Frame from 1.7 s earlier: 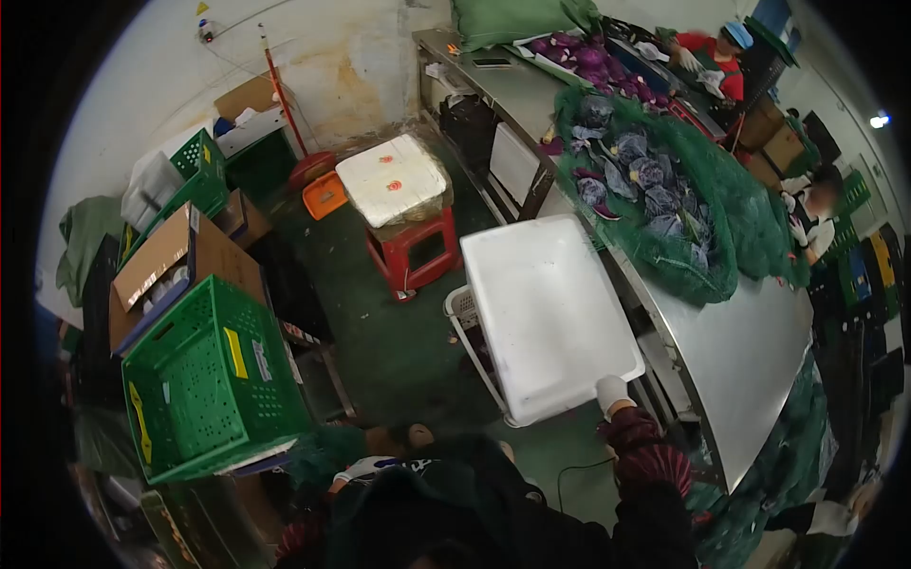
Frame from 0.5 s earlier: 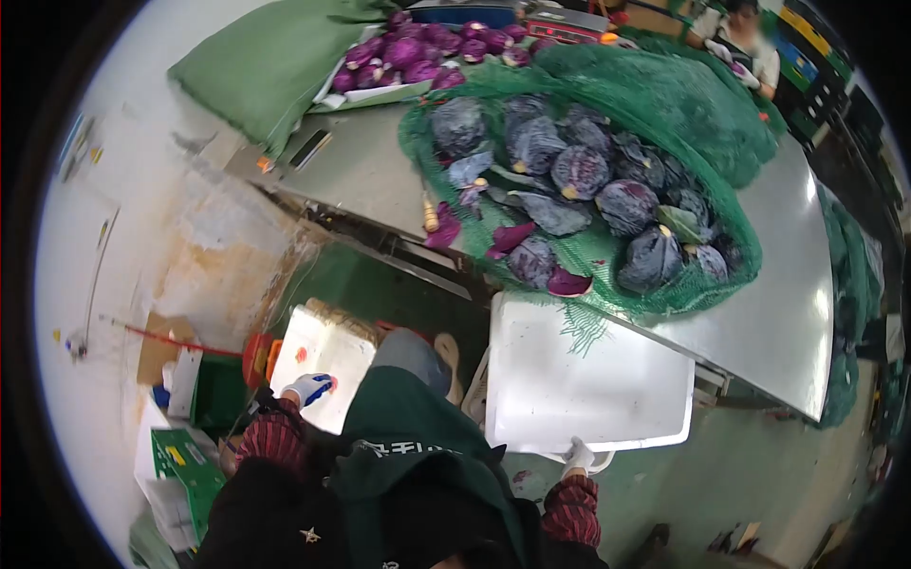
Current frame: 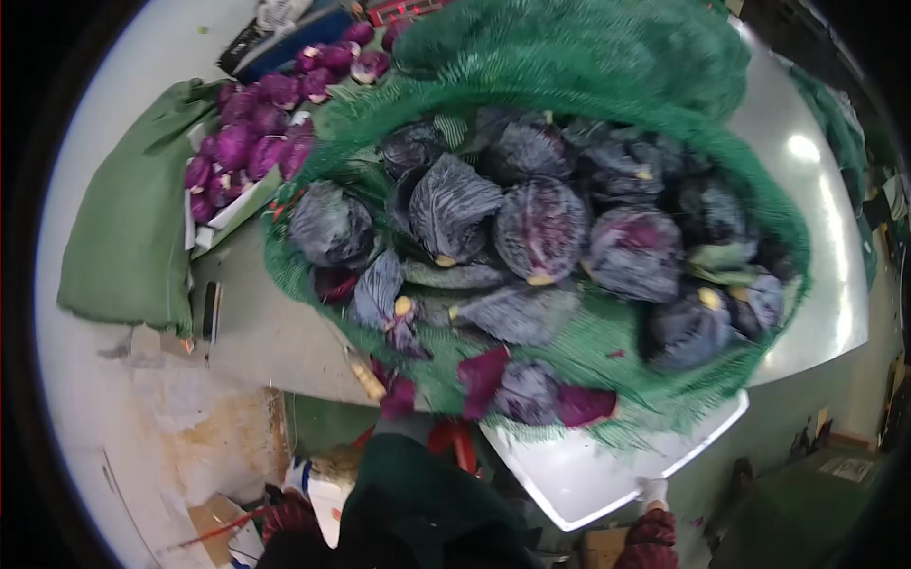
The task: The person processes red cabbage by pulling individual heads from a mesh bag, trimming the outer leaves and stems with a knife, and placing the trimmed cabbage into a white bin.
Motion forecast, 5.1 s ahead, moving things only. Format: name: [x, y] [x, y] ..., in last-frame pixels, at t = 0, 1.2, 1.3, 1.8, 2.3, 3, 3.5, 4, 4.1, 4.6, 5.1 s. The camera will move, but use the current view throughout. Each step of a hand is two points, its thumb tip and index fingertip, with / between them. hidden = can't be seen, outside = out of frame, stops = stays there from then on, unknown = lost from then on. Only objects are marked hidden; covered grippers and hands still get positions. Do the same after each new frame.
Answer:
white plastic bin: [612, 455] [604, 418] [614, 414] [596, 434] [622, 447] stops
knife with wooden handle: [356, 366] [356, 366] [356, 366] [356, 366] [349, 353] [529, 540] [568, 377] [590, 401] [568, 390] [551, 369] [610, 405]
red cabbage head: [541, 228] [541, 228] [541, 228] [541, 228] [541, 228] [542, 242] [503, 323] [504, 404] [493, 407] [517, 389] [559, 415]
left hand: [312, 471]/[310, 461] [333, 437]/[345, 432] [336, 429]/[347, 421] [338, 429]/[339, 418] [248, 369]/[250, 346] [571, 219]/[574, 184] [488, 343]/[521, 286] [495, 426]/[522, 354] [482, 433]/[502, 354] [506, 408]/[542, 339] [528, 444]/[576, 374]
right hand: [636, 480]/[639, 481] [598, 487]/[598, 490] [596, 477]/[596, 485] [538, 500]/[543, 516] [340, 383]/[357, 380] [512, 554]/[517, 536] [504, 413]/[573, 378] [510, 423]/[543, 403] [505, 418]/[536, 403] [540, 425]/[553, 426] [528, 444]/[610, 410]

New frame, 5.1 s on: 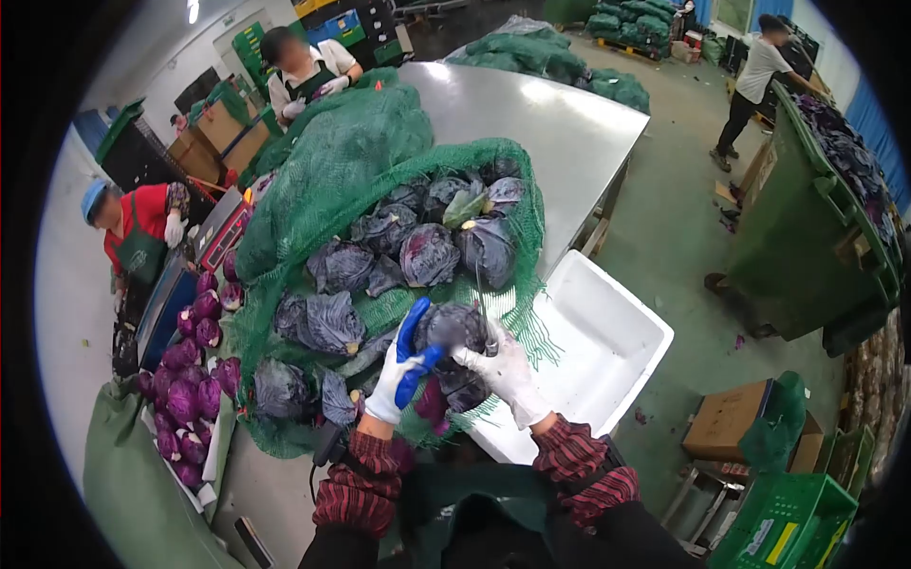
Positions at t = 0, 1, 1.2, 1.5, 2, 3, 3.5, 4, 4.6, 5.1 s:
knife with wooden handle: [483, 313] [489, 347] [479, 345] [496, 352] [497, 357] [475, 330] [485, 368] [452, 330] [473, 327] [489, 324]
red cabbage head: [451, 334] [455, 355] [449, 354] [450, 351] [457, 355] [429, 365] [431, 362] [438, 360] [427, 376] [436, 371]
left hand: [441, 351]/[431, 307] [464, 356]/[444, 319] [453, 353]/[439, 319] [451, 354]/[435, 318] [462, 359]/[449, 322] [420, 350]/[415, 326] [414, 330]/[426, 318] [429, 347]/[430, 328] [411, 368]/[404, 343] [417, 360]/[413, 341]
right hand: [451, 359]/[486, 315] [490, 364]/[502, 369] [485, 366]/[494, 369] [491, 370]/[499, 371] [496, 372]/[499, 375] [462, 361]/[473, 349] [479, 383]/[494, 377] [453, 361]/[473, 342] [489, 335]/[504, 331] [481, 340]/[491, 344]

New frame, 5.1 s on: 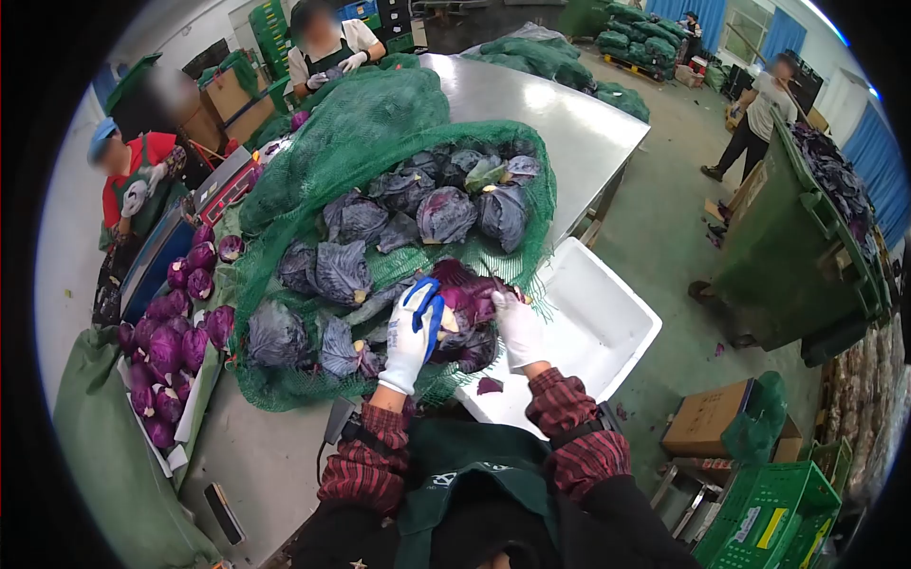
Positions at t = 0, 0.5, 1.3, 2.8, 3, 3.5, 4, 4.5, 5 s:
knife with wooden handle: [498, 284] [467, 281] hidden [492, 284] [461, 276] [466, 282] [478, 286] [481, 284] [485, 281]
red cabbage head: [451, 316] [438, 307] [448, 299] [441, 316] [443, 322] [451, 321] [448, 331] [434, 323] [445, 313]
left hand: [436, 301]/[432, 284] [424, 295]/[412, 280] [441, 275]/[435, 260] [452, 338]/[428, 286] [460, 354]/[440, 299] [468, 359]/[454, 305] [461, 360]/[448, 307] [441, 339]/[417, 293] [437, 332]/[418, 296]
right hand: [494, 293]/[500, 303] [445, 315]/[471, 278] [497, 348]/[509, 327] [474, 306]/[479, 311] [456, 302]/[469, 294] [471, 320]/[474, 321] [462, 313]/[472, 321] [517, 329]/[520, 328] [466, 310]/[481, 295]

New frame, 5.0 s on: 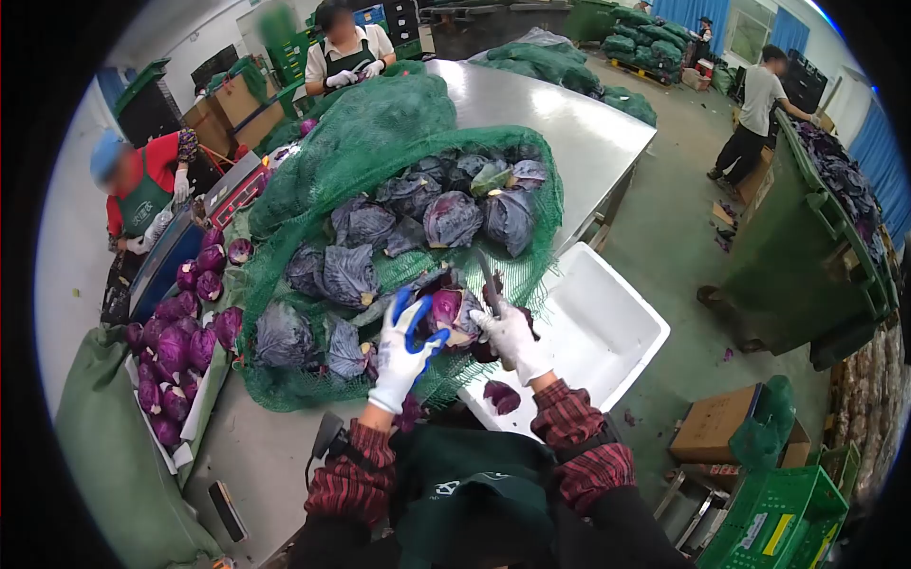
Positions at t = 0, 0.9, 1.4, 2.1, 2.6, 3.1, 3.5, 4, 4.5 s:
knife with wooden handle: [490, 284] [497, 276] [468, 283] [496, 291] [482, 289] [471, 276] [481, 299] [484, 291] [473, 286]
red cabbage head: [450, 316] [455, 315] [449, 312] [456, 312] [444, 328] [427, 316] [428, 320] [451, 316] [466, 315]
left hand: [442, 335]/[423, 298] [460, 330]/[452, 280] [459, 327]/[441, 280] [465, 335]/[444, 282] [440, 355]/[428, 310] [382, 312]/[422, 296] [424, 334]/[406, 285] [466, 335]/[439, 282] [481, 341]/[462, 289]
right hand: [471, 313]/[486, 298] [487, 300]/[497, 303] [464, 314]/[476, 308] [507, 309]/[510, 309] [481, 296]/[496, 295] [448, 310]/[457, 288] [466, 317]/[468, 323] [475, 326]/[491, 291] [486, 299]/[496, 297]

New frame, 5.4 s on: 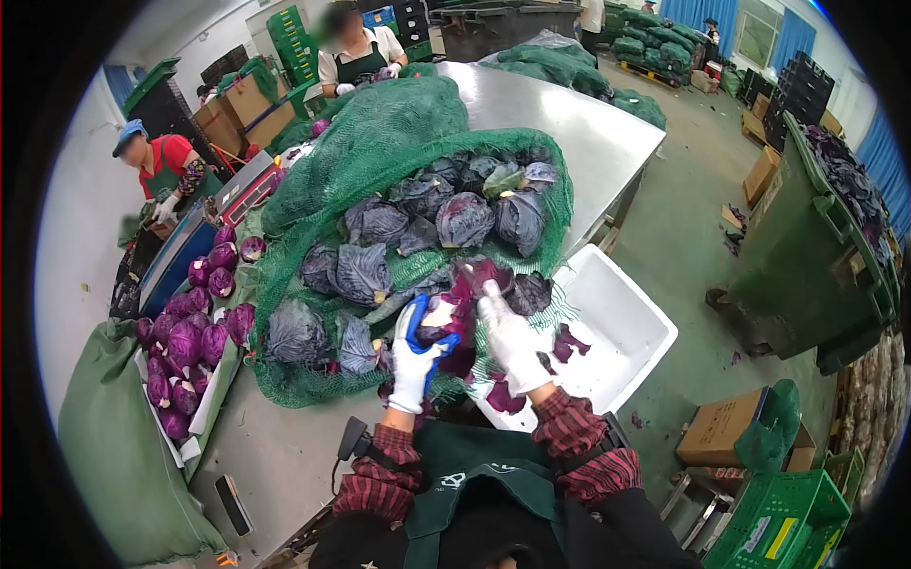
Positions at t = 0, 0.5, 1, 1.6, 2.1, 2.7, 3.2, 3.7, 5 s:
knife with wooden handle: [477, 282] [513, 288] hidden hidden hidden [476, 303] [551, 281] [479, 289] [523, 302]
red cabbage head: [441, 323] [457, 323] [466, 309] [473, 299] [467, 307] [460, 322] [448, 320] [455, 315] [434, 324]
left hand: [452, 339]/[420, 298] [467, 342]/[434, 301] [457, 327]/[453, 283] [483, 321]/[465, 268] [477, 335]/[454, 286] [480, 349]/[458, 298] [455, 353]/[431, 305] [463, 322]/[449, 291] [429, 326]/[414, 291]
right hand: [484, 303]/[497, 281] [515, 299]/[511, 303] [496, 309]/[509, 273] [506, 293]/[507, 275] [518, 288]/[508, 291] [479, 313]/[484, 293] [534, 294]/[537, 297] [465, 325]/[480, 295] [522, 324]/[520, 320]

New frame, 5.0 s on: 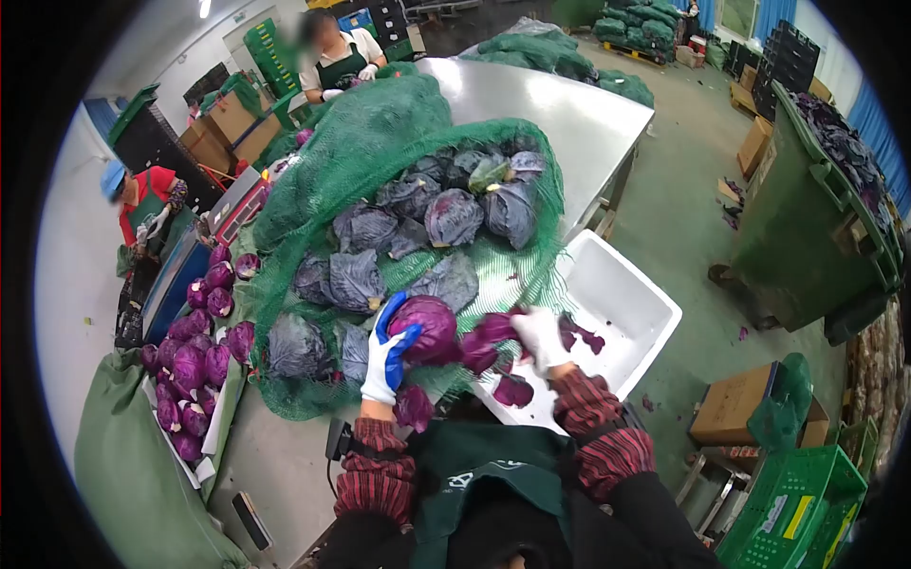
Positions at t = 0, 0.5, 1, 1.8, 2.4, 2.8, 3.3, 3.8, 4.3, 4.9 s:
knife with wooden handle: [518, 296] [490, 268] [511, 262] [560, 278] [455, 301] [459, 301] [539, 293] [432, 300] [469, 261] [466, 260]
red cabbage head: [424, 330] [469, 319] [486, 321] [445, 323] [230, 312] [217, 318] stops
red cabbage head: [296, 347] [296, 347] [296, 347] [296, 347] [296, 347] [296, 347] [282, 356] [289, 317] [444, 291] [441, 291]
left hand: [423, 330]/[405, 295] [477, 347]/[459, 272] [494, 348]/[482, 275] [442, 335]/[423, 294] [198, 337]/[214, 302] [190, 306]/[198, 288] [280, 353]/[261, 335] [244, 346]/[258, 310] [397, 351]/[367, 320] [496, 425]/[505, 409]
right hand: [519, 319]/[517, 314] [488, 304]/[494, 289] [512, 310]/[525, 306] [552, 303]/[555, 303] [449, 331]/[460, 313] [444, 330]/[457, 321] [517, 314]/[523, 311] [409, 347]/[431, 299] [449, 293]/[465, 280] [450, 292]/[471, 284]

